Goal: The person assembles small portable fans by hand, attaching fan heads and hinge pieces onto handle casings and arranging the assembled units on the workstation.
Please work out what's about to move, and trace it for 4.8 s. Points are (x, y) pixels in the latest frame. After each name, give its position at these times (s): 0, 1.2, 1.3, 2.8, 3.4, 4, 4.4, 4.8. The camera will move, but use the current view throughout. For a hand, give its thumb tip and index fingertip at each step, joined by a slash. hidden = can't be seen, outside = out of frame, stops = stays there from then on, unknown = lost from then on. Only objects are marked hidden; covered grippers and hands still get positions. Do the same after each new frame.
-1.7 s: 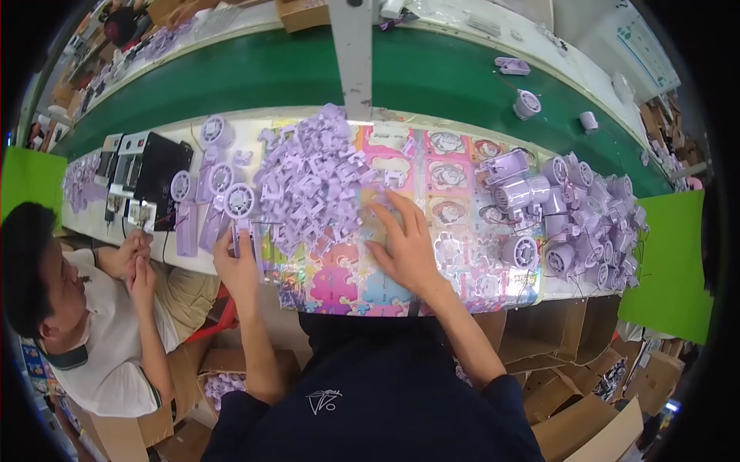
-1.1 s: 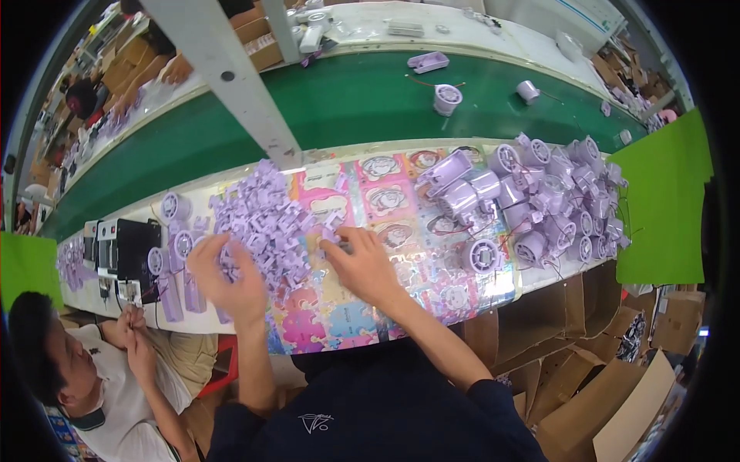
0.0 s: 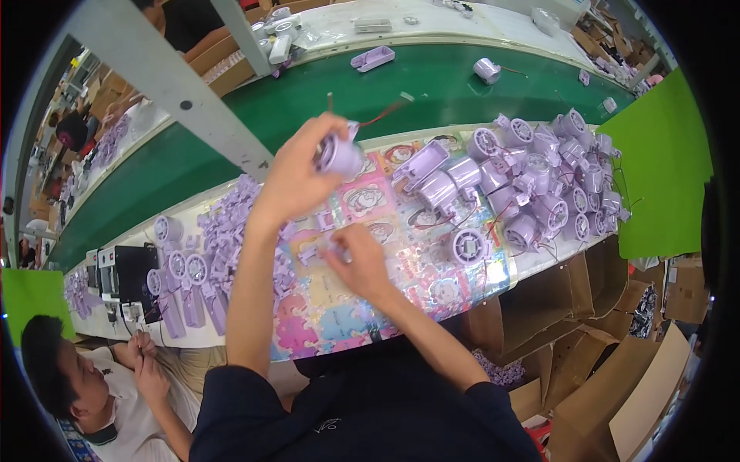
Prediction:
purple fan head with wires: (339, 155) (336, 311) (337, 308) (329, 299) (326, 300) (410, 296) (416, 284) (409, 286)
purple handle casing: (372, 59) (372, 59) (372, 59) (299, 105) (354, 232) (355, 231) (359, 266) (357, 271)
small purple hinge piece: (330, 244) (354, 282) (354, 280) (345, 284) (334, 281) (419, 274) (389, 273) (380, 276)
left hand: (337, 171)/(344, 141) (347, 294)/(337, 278) (348, 292)/(341, 278) (337, 289)/(336, 281) (320, 287)/(323, 282) (337, 251)/(369, 229) (360, 284)/(375, 250) (364, 290)/(376, 257)
right hand: (326, 250)/(336, 240) (353, 290)/(359, 276) (354, 290)/(359, 274) (310, 120)/(317, 110) (403, 292)/(394, 266) (391, 303)/(420, 269) (400, 297)/(424, 258) (414, 296)/(404, 258)

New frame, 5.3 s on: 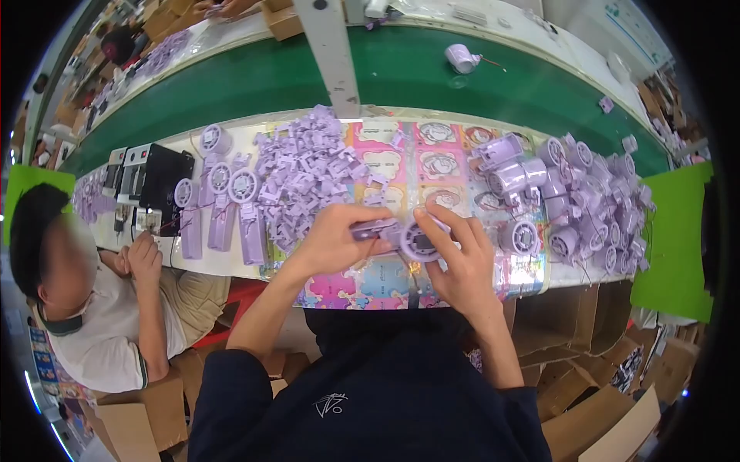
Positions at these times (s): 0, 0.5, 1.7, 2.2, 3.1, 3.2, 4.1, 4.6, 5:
purple fan head with wires: (420, 239) (189, 187) (197, 167) stops
purple handle casing: (370, 230) (197, 233) hidden (208, 214) stops
small purple hinge piece: (393, 232) (194, 211) hidden hidden hidden hidden hidden hidden hidden
purple fan head with wires: (461, 58) (461, 58) (461, 58) (412, 48) (417, 199) (400, 246) (398, 259) (413, 272) (447, 260)
small purple hinge piece: (375, 198) (375, 198) (375, 198) (385, 205) (428, 214) (434, 215) (421, 241) (435, 254) (442, 246)
left hand: (387, 247)/(391, 218) (197, 217)/(192, 210) (214, 185)/(205, 177) (412, 72)/(415, 39) (422, 209)/(417, 169) (407, 253)/(404, 218) (410, 256)/(399, 233) (416, 254)/(414, 252) (471, 160)/(482, 142)
right hand: (434, 249)/(422, 210) (415, 241)/(420, 216) (396, 235)/(400, 204) (386, 216)/(386, 207) (421, 216)/(421, 197) (432, 225)/(433, 204) (416, 247)/(423, 239) (423, 261)/(430, 246) (454, 231)/(466, 218)

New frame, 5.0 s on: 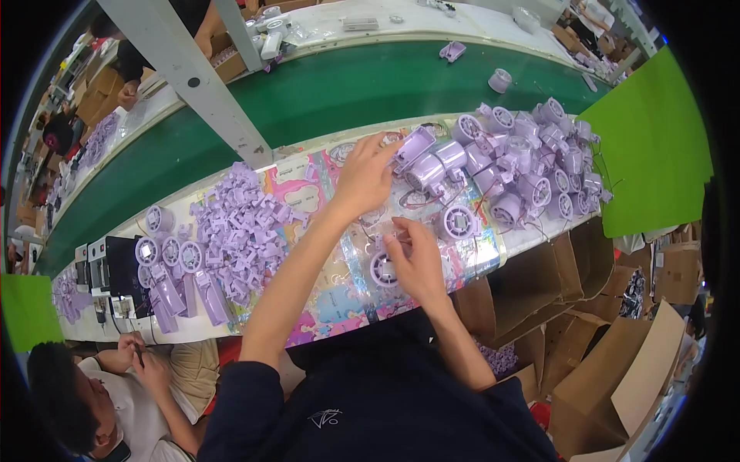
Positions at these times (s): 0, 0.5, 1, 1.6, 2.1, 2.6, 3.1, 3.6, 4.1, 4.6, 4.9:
purple fan head with wires: (386, 269) (402, 266) (423, 267) (406, 256) (379, 204) (316, 105) (230, 182) (173, 241) (174, 237) (168, 238) (168, 238)
small purple hinge piece: (375, 259) (381, 247) (401, 249) (375, 254) (348, 218) (307, 132) (229, 203) (176, 266) (175, 260) hidden hidden
purple handle casing: (412, 148) (366, 181) (375, 178) (352, 258) (331, 228) (305, 159) (207, 231) (176, 285) stops
small purple hinge piece: hidden hidden hidden hidden hidden (321, 179) (339, 195) (358, 211) (354, 212) (363, 212) (364, 210)
left hand: (386, 166)/(391, 145) (364, 218)/(374, 191) (368, 201)/(372, 149) (356, 272)/(371, 229) (349, 233)/(343, 209) (315, 139)/(310, 139) (223, 222)/(211, 203) (178, 269)/(164, 271) (178, 269)/(160, 265) (206, 242)/(193, 220) (340, 127)/(347, 106)
right hand: (387, 239)/(396, 223) (389, 286)/(390, 253) (408, 276)/(423, 244) (405, 273)/(390, 243) (399, 235)/(409, 197) (320, 209)/(314, 180) (365, 249)/(356, 220) stops

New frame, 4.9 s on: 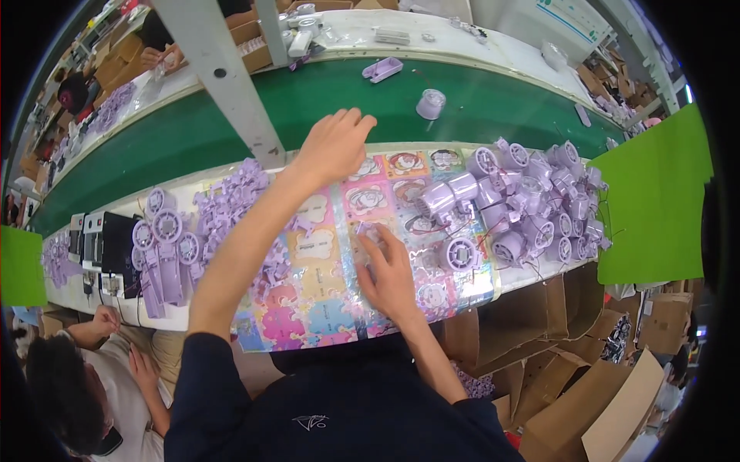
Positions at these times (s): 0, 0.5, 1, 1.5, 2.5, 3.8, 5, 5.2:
small purple hinge piece: (367, 229) (364, 237) (361, 238) hidden hidden (362, 281) (381, 290) (383, 286)
purple handle casing: (383, 69) (372, 71) (355, 102) (351, 193) (348, 183) (348, 183) (348, 235) (350, 276)
purple fan head with wires: (431, 104) (431, 104) (431, 104) (431, 104) (346, 256) (347, 298) (405, 304) (411, 301)
left hand: (355, 142)/(365, 122) (358, 87)/(355, 60) (351, 120)/(344, 89) (359, 172)/(345, 149) (371, 280)/(328, 236) (348, 282)/(347, 280) (346, 260)/(361, 216) (344, 293)/(364, 251)
right hand: (361, 266)/(359, 236) (360, 267)/(359, 248) (358, 268)/(358, 250) (359, 265)/(365, 260) (378, 260)/(375, 244) (353, 289)/(353, 272) (384, 314)/(410, 279) (391, 308)/(416, 277)

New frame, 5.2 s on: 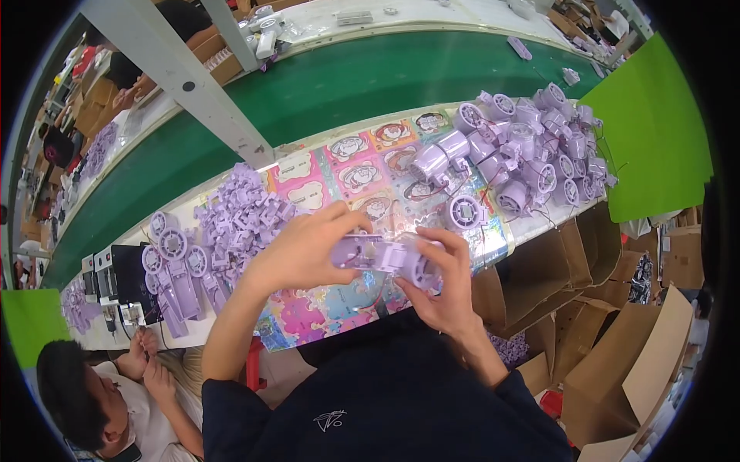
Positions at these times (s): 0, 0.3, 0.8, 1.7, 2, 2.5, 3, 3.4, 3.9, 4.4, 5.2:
small purple hinge piece: (391, 256) (374, 255) (368, 255) hidden hidden hidden hidden (344, 173) (346, 150) (336, 145) (344, 140)
purple handle casing: (356, 252) (351, 257) (347, 258) (317, 289) (205, 321) (214, 302) (213, 305) (338, 186) (335, 160) (321, 166) (338, 168)
purple fan head with wires: (420, 263) (407, 259) (402, 256) (355, 273) (182, 281) (202, 261) (195, 263) (351, 148) (357, 130) (344, 122) (348, 118)
left hand: (354, 270)/(366, 225) (361, 277)/(365, 235) (367, 274)/(368, 244) (328, 294)/(323, 271) (202, 309)/(184, 299) (211, 292)/(198, 285) (211, 290)/(195, 281) (339, 184)/(324, 169) (339, 154)/(332, 147) (331, 148)/(328, 143) (341, 145)/(327, 141)
right hand: (404, 277)/(421, 240) (409, 277)/(388, 243) (409, 274)/(378, 244) (384, 280)/(363, 253) (381, 251)/(375, 232) (381, 249)/(376, 237) stops

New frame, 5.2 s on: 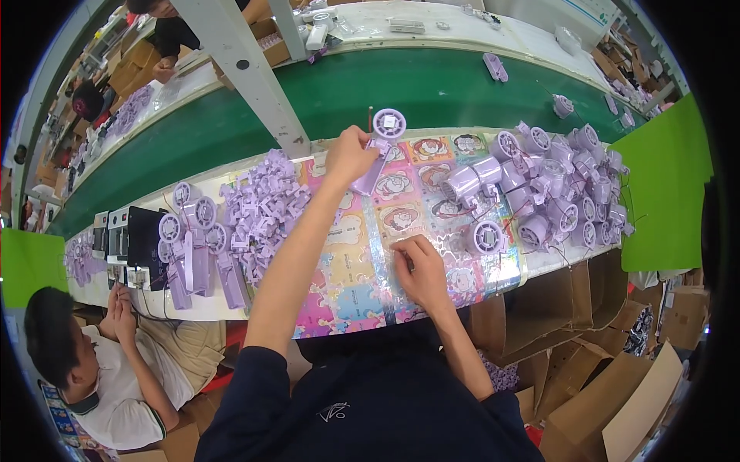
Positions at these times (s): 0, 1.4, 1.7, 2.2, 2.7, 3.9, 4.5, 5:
small purple hinge piece: (380, 144) (344, 166) stops
purple handle casing: (370, 171) (361, 191) stops
purple fan head with wires: (388, 124) (329, 147) stops
purple handle casing: (495, 67) (495, 67) (495, 67) (495, 67) (495, 67) (409, 118) (406, 208) (406, 208)
purple fan head with wires: (563, 106) (563, 106) (563, 106) (563, 106) (563, 106) (563, 106) (492, 91) (445, 132)
left hand: (376, 149)/(364, 142) (339, 173)/(326, 176) (341, 213)/(335, 197) (360, 250)/(366, 235) (362, 242)/(365, 233) (365, 243)/(364, 235) stops

